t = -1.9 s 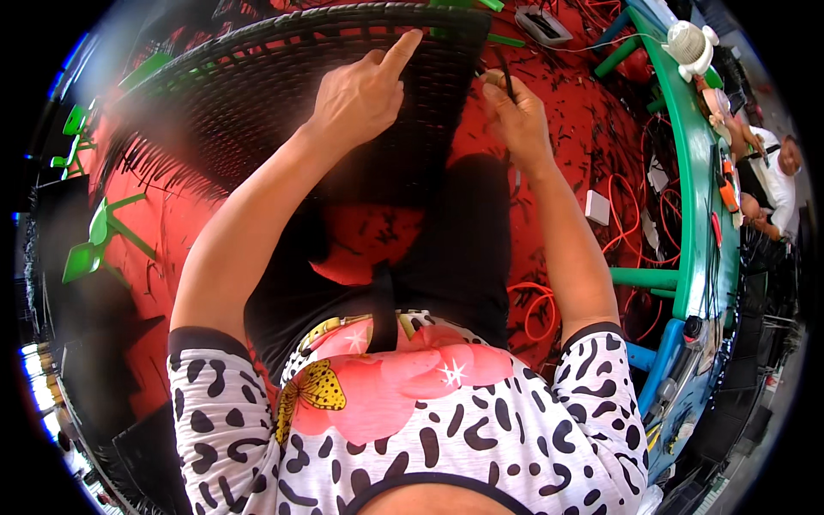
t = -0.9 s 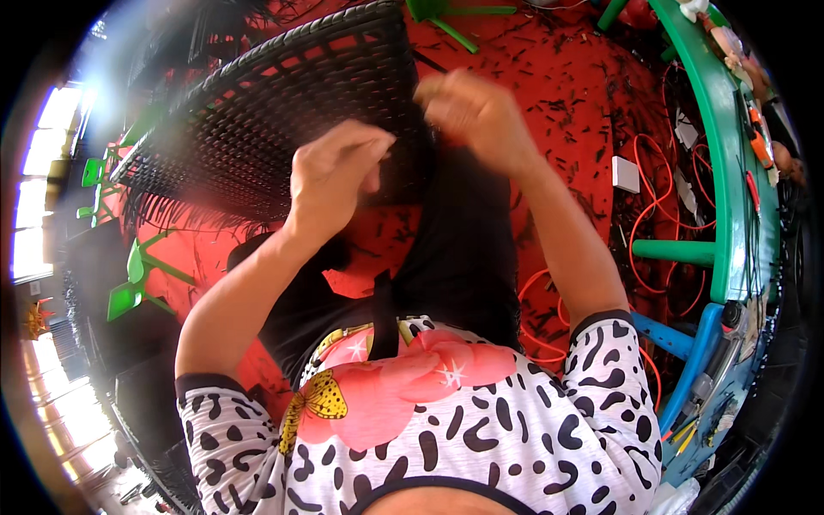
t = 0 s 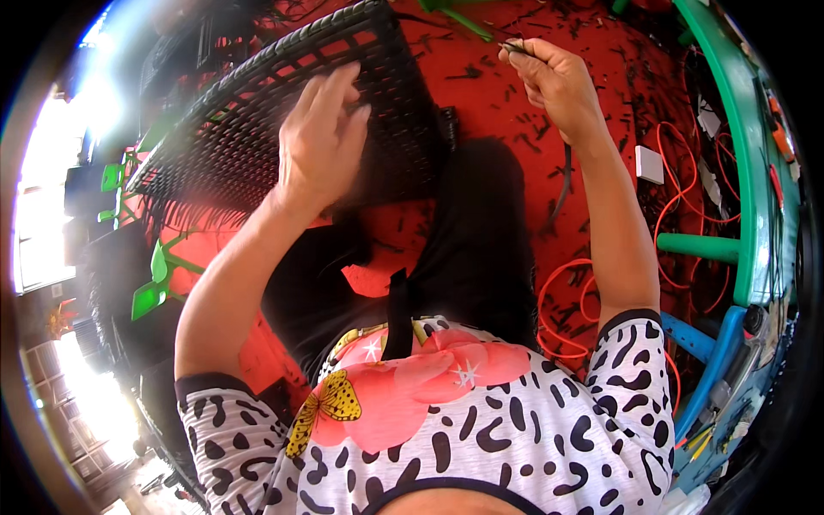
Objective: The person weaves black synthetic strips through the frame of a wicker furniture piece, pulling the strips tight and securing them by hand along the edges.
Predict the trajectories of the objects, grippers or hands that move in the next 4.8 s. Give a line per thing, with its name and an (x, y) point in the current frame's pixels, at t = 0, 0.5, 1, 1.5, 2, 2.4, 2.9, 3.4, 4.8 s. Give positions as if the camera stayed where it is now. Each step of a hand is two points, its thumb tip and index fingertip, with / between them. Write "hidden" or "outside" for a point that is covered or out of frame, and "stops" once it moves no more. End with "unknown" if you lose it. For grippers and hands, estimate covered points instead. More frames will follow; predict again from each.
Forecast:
black woven wicker panel: (299, 129) (301, 132) (298, 143) (286, 154) (289, 157) (288, 161) (292, 155) (256, 196) (256, 196)
black synthetic weaving strip: (518, 49) (444, 112) (359, 98) (358, 68) (366, 51) (368, 65) (374, 148) (357, 222) (399, 235)
left hand: (356, 105)/(356, 62) (367, 73)/(361, 37) (349, 71)/(364, 52) (337, 79)/(336, 67) (326, 69)/(314, 74) (330, 69)/(319, 74) (372, 220)/(370, 180) (360, 273)/(360, 232) (385, 255)/(383, 254)
right hand: (509, 48)/(497, 54) (463, 111)/(446, 142) (340, 148)/(329, 178) (351, 142)/(353, 133) (395, 35)/outside (389, 41)/outside (402, 38)/outside (374, 231)/(334, 199) (437, 264)/(423, 235)

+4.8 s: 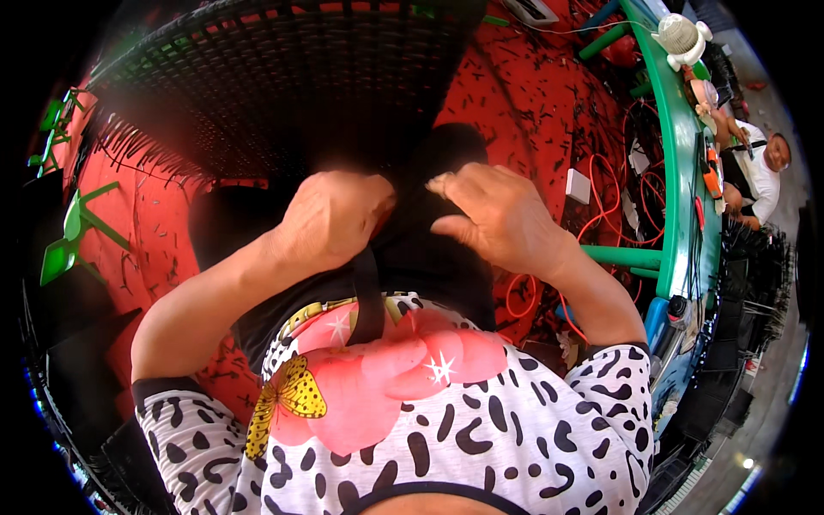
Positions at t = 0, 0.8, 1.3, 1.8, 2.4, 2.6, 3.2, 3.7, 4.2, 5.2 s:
black woven wicker panel: (296, 90) (304, 77) (308, 78) (275, 85) (271, 87) (275, 86) (255, 102) (248, 103) (268, 89) (257, 101)
black synthetic weaving strip: (409, 184) (495, 86) (494, 73) (439, 26) (414, 18) (409, 15) (399, 13) (358, 19) (389, 2) (341, 33)
left hand: (385, 205)/(381, 204) (414, 69)/(420, 47) (428, 66)/(407, 11) (416, 28)/(405, 10) (387, 45)/(384, 26) (387, 63)/(368, 20) (389, 24)/(378, 4) (336, 40)/(335, 23) (367, 56)/outside (325, 37)/(330, 30)
right hand: (445, 217)/(442, 185) (496, 63)/(514, 80) (473, 31)/(501, 38) (459, 21)/(467, 10) (425, 23)/(434, 22) (431, 18)/(446, 24) (408, 20)/(420, 16) (367, 20)/(375, 16) (403, 1)/(424, 4) (345, 15)/(338, 3)

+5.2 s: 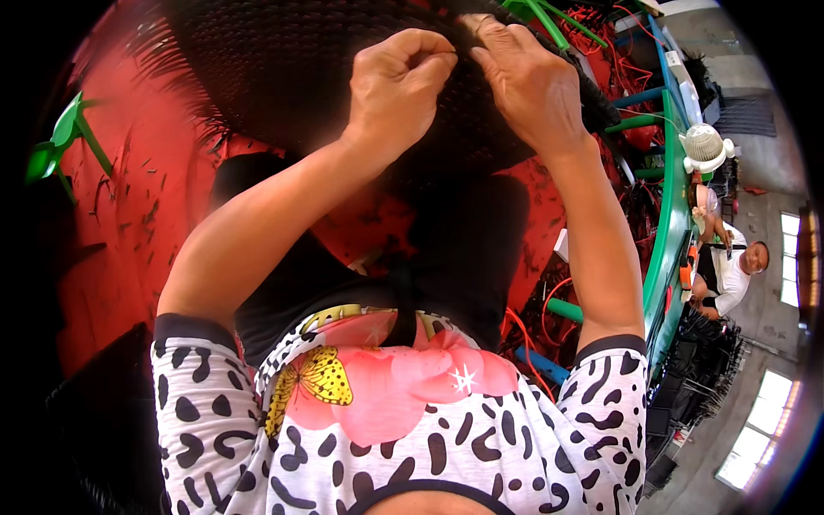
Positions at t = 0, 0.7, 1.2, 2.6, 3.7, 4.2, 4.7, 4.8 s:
black woven wicker panel: (373, 84) (377, 84) (372, 88) (380, 78) (382, 79) (376, 73) (356, 69) (359, 67)
black synthetic weaving strip: (463, 54) (473, 31) (440, 17) (438, 0) outside outside outside outside
left hand: (446, 49)/(452, 44) (450, 48)/(442, 11) (427, 16)/(432, 18) outside outside outside outside outside
right hand: (480, 42)/(479, 26) (484, 28)/(503, 41) (449, 13)/outside (444, 2)/outside (456, 6)/(473, 13) outside outside outside

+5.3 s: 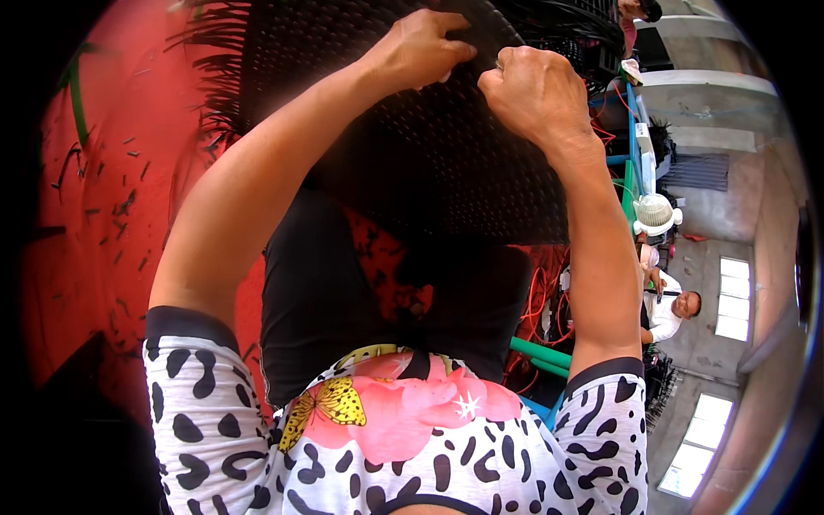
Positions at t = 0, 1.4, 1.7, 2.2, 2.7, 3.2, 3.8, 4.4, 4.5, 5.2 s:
black woven wicker panel: (415, 129) (419, 124) (409, 121) (392, 128) (413, 131) (472, 159) (488, 206) (474, 167) (474, 164) (485, 197)
black synthetic weaving strip: (487, 62) (481, 40) (443, 27) (412, 35) (449, 36) hidden hidden (495, 80) (492, 77) (480, 97)
left hand: (465, 50)/(461, 37) (466, 25)/(468, 25) (423, 16)/(428, 19) (390, 28)/(399, 30) (418, 36)/outside (446, 30)/(447, 13) (467, 63)/(465, 58) (470, 63)/(467, 51) (472, 60)/(467, 50) (467, 95)/(463, 89)
right hand: (496, 67)/(508, 70) (501, 51)/(509, 52) (470, 38)/(476, 17) (449, 34)/(440, 29) (466, 43)/(477, 56) (473, 76)/(470, 72) (506, 122)/(503, 119) (519, 100)/(516, 89) (519, 95)/(517, 85) (505, 92)/(502, 89)

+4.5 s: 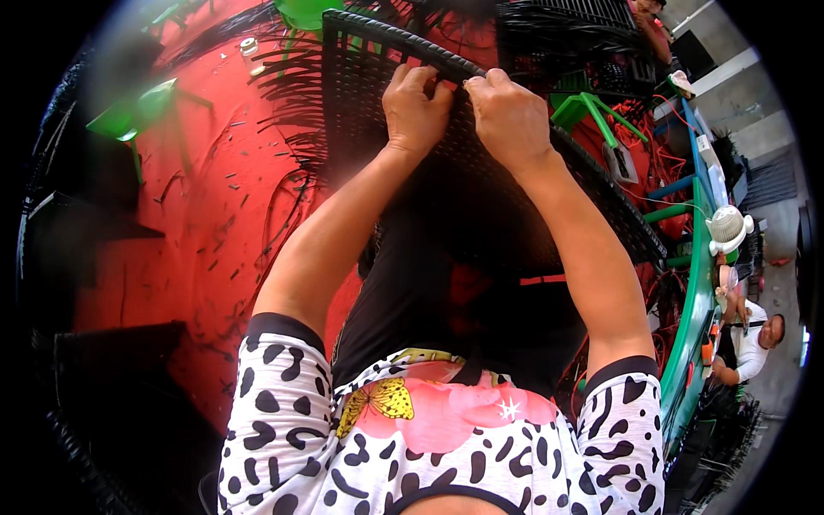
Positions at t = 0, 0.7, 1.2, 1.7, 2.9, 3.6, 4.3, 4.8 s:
black woven wicker panel: (466, 161) (465, 179) (473, 176) (477, 172) (474, 165) (486, 171) (488, 184) (477, 184)
black synthetic weaving strip: (458, 85) (433, 97) (439, 81) (438, 70) (411, 72) hidden hidden hidden
left hand: (442, 78)/(437, 71) (417, 97)/(412, 93) (430, 81)/(430, 68) (429, 59)/(433, 61) (407, 68)/(415, 66) (367, 61)/(379, 71) (321, 75)/(336, 62) (272, 62)/(288, 41)
right hand: (478, 91)/(476, 84) (454, 88)/(456, 88) (459, 82)/(472, 89) (459, 80)/(474, 73) (422, 83)/(433, 77) (396, 86)/(402, 82) (491, 118)/(499, 97) (597, 220)/(619, 213)

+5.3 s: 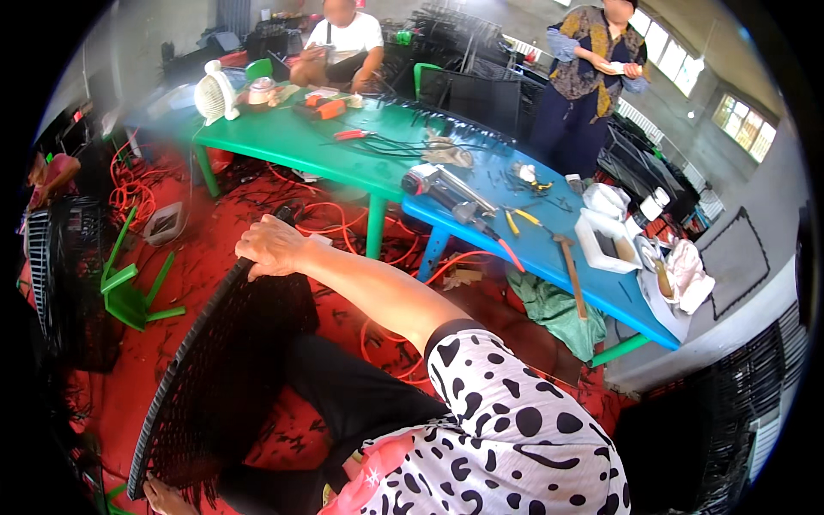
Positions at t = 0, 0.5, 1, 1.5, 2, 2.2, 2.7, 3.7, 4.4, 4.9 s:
black woven wicker panel: (219, 367) (224, 357) (232, 347) (213, 350) (214, 348) (216, 348) (208, 368) (192, 376) (197, 393) (223, 355)
black synthetic weaving strip: hidden hidden hidden hidden hidden hidden hidden (137, 397) (140, 451) hidden
left hand: (144, 469)/(152, 474) (144, 460)/(146, 461) (153, 436)/(165, 450) (129, 413)/(133, 415) (129, 413)/(133, 416) (127, 409)/(132, 411) (133, 432)/(128, 421) (130, 400)/(137, 399) (140, 466)/(140, 466) (123, 447)/(111, 443)
right hand: (252, 278)/(248, 253) (255, 276)/(252, 250) (290, 236)/(289, 214) (259, 227)/(251, 207) (258, 232)/(252, 209) (261, 229)/(254, 208) (197, 278)/(172, 250) (143, 383)/(137, 348) (145, 394)/(138, 363) (142, 404)/(134, 379)

